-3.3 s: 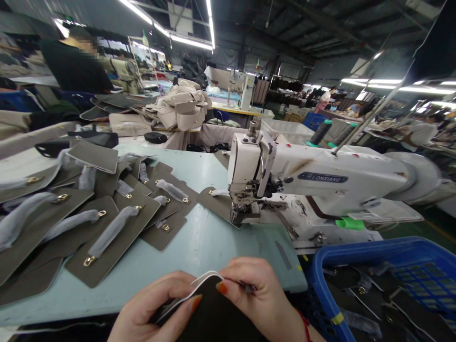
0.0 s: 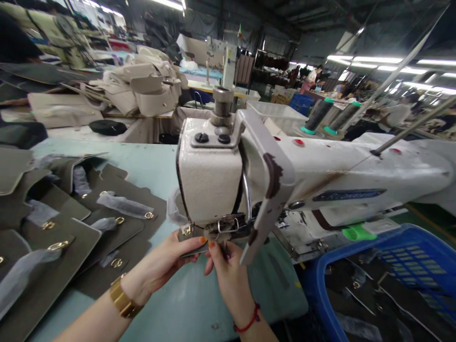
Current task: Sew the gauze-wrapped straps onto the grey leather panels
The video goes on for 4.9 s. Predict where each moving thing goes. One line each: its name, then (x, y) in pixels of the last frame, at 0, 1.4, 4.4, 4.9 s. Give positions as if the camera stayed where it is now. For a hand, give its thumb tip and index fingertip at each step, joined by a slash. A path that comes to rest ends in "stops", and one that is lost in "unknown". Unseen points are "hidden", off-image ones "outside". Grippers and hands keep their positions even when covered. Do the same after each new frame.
grey leather panel with gauze-wrapped strap: (190, 231) (183, 229) (172, 260) (137, 274)
small dark thread snips: (225, 251) (219, 275) (237, 273) (227, 271)
left hand: (205, 240)/(207, 238) (204, 231)/(200, 240) (178, 309)/(178, 277) (201, 264)/(202, 238)
right hand: (214, 240)/(210, 270) (210, 268)/(204, 290) (226, 265)/(221, 260) (214, 260)/(209, 279)

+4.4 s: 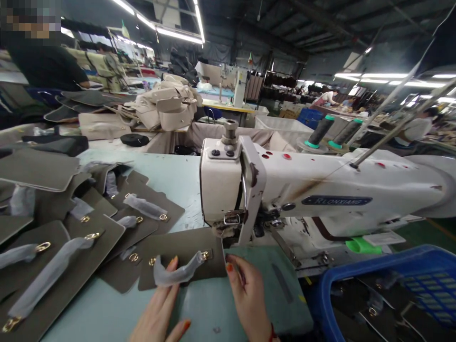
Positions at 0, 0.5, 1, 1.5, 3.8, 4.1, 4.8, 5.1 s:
grey leather panel with gauze-wrapped strap: (182, 258) (154, 265) (155, 255) (161, 252) (179, 243) (178, 242) stops
small dark thread snips: (240, 276) (230, 273) (231, 259) (230, 268) (230, 250) (230, 250) (230, 251) (231, 270)
left hand: (184, 308)/(186, 274) (208, 264)/(209, 241) unknown
right hand: (230, 267)/(225, 263) (219, 261)/(214, 279) (221, 252)/(216, 268) (218, 262)/(211, 277) (219, 239)/(217, 265) (218, 238)/(216, 261) (220, 241)/(214, 260) (219, 261)/(214, 280)

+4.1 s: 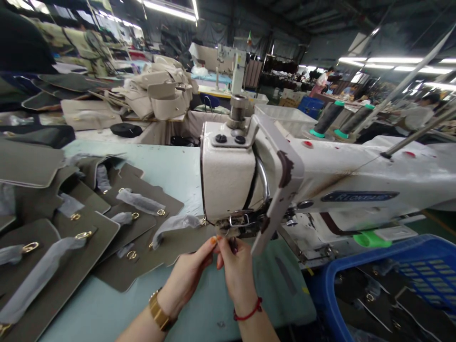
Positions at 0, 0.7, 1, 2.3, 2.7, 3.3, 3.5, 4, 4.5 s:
grey leather panel with gauze-wrapped strap: (177, 239) (176, 239) (175, 236) (174, 271) (177, 272) (188, 289) (208, 291) (215, 286) (214, 297)
small dark thread snips: (233, 246) (233, 247) (235, 266) (241, 268) (219, 248) (227, 252) (233, 249) (242, 270) (241, 294)
left hand: (213, 242)/(216, 257) (214, 238)/(210, 257) (216, 233)/(210, 250) (209, 256)/(209, 283) unknown
right hand: (220, 234)/(219, 257) (222, 237)/(217, 256) (222, 256)/(217, 276) (228, 258)/(224, 273) (210, 238)/(201, 250) (216, 244)/(213, 258) (220, 243)/(218, 253) (227, 270)/(239, 282) (224, 285)/(225, 304)

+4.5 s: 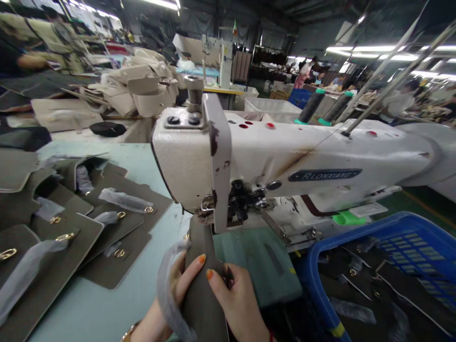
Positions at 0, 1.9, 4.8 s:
grey leather panel with gauze-wrapped strap: (202, 283) (195, 259) hidden
small dark thread snips: (228, 277) (221, 237) (207, 264)
left hand: (202, 253)/(209, 246) (198, 217)/(202, 210) unknown
right hand: (210, 271)/(213, 289) (207, 231)/(206, 243) (198, 260)/(190, 275)

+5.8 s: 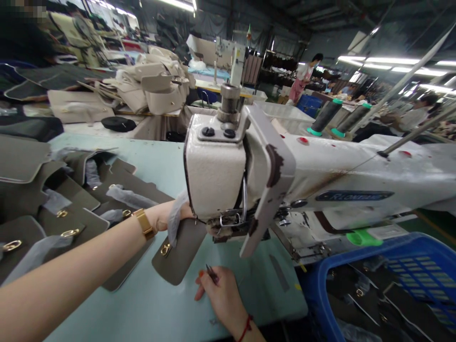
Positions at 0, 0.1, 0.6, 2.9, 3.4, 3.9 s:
grey leather panel with gauze-wrapped strap: (182, 243) (185, 247) (195, 260) (209, 248) (211, 249) (212, 253)
small dark thread snips: (212, 275) (212, 276) (226, 255) hidden hidden (298, 254)
left hand: (206, 214)/(213, 196) (204, 225)/(212, 207) (205, 234)/(205, 234) (212, 236)/(209, 231) (212, 237)/(205, 229) (213, 239)/(213, 236)
right hand: (201, 270)/(195, 284) (202, 271)/(195, 287) (211, 250)/(215, 269) unknown

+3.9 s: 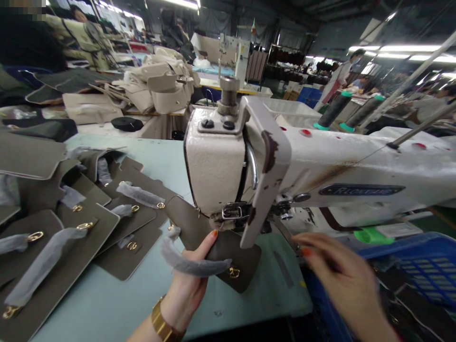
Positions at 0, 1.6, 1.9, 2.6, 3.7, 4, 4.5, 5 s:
grey leather panel with gauze-wrapped strap: (216, 247) (205, 237) (202, 235) (195, 241) (194, 237) (192, 229) (188, 217) (187, 216)
small dark thread snips: (302, 249) (234, 240) (234, 241) (236, 258) (234, 254) (233, 245) (225, 271) (225, 269)
right hand: (307, 252)/(301, 247) (221, 235)/(229, 252) (220, 237)/(221, 251) (220, 256)/(213, 277) (220, 248)/(216, 277) (221, 241)/(213, 262) (215, 271)/(207, 281) (216, 270)/(208, 281)

